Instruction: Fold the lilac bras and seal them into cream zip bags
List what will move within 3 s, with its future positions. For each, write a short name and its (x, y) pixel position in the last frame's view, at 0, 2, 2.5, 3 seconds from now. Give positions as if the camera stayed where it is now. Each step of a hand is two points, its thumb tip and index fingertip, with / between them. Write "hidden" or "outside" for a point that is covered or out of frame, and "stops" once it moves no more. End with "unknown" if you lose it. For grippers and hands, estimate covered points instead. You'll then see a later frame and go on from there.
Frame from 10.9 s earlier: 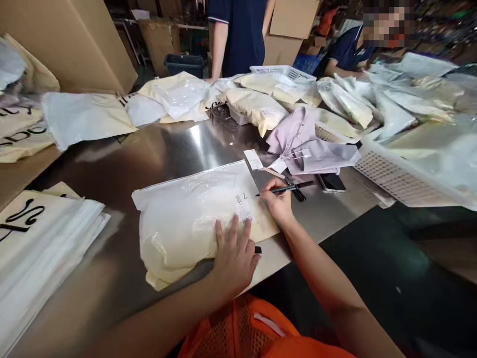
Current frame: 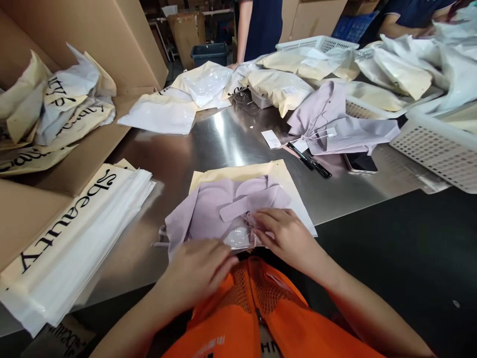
lilac bra with tags: (224, 207) (231, 212) (246, 212) (241, 214)
right hand: (256, 229)/(250, 214) (401, 198)/(400, 206) (370, 151)/(356, 156) (351, 135)/(361, 132)

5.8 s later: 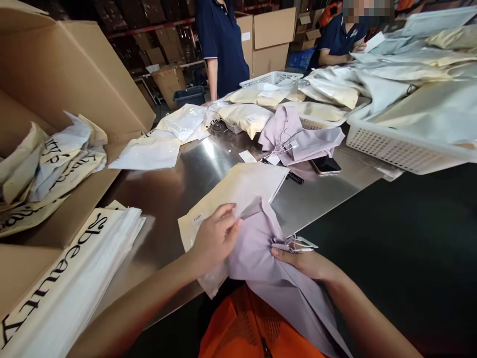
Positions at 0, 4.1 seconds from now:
lilac bra with tags: (265, 261) (261, 205)
left hand: (239, 220)/(234, 235) (233, 177)/(231, 175)
right hand: (272, 249)/(276, 257) (269, 202)/(266, 201)

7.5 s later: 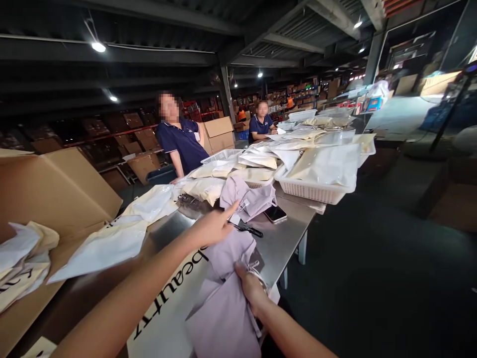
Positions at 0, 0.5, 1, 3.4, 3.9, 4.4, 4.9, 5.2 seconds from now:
lilac bra with tags: (227, 293) (236, 284) (229, 296) hidden hidden (203, 325) (192, 307) (200, 293)
cream zip bag printed beauty: (175, 308) (183, 303) (164, 320) hidden hidden hidden (189, 285) (194, 283)
left hand: (241, 225)/(239, 197) (200, 256)/(202, 258) (196, 319)/(200, 319) unknown
right hand: (234, 260)/(231, 264) (242, 262)/(232, 270) (234, 264)/(223, 273) unknown

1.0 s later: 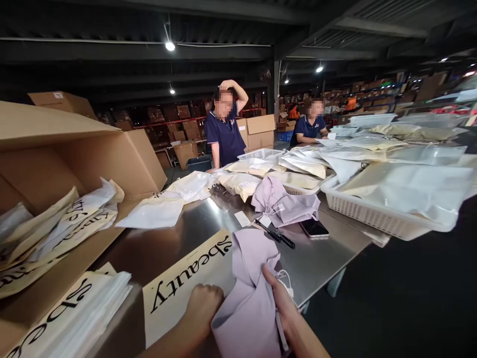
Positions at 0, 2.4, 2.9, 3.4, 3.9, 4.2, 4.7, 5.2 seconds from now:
lilac bra with tags: (250, 293) hidden hidden (222, 308) (214, 288) (222, 279) hidden hidden
cream zip bag printed beauty: (188, 288) hidden hidden hidden (214, 267) (217, 267) (218, 275) (195, 284)

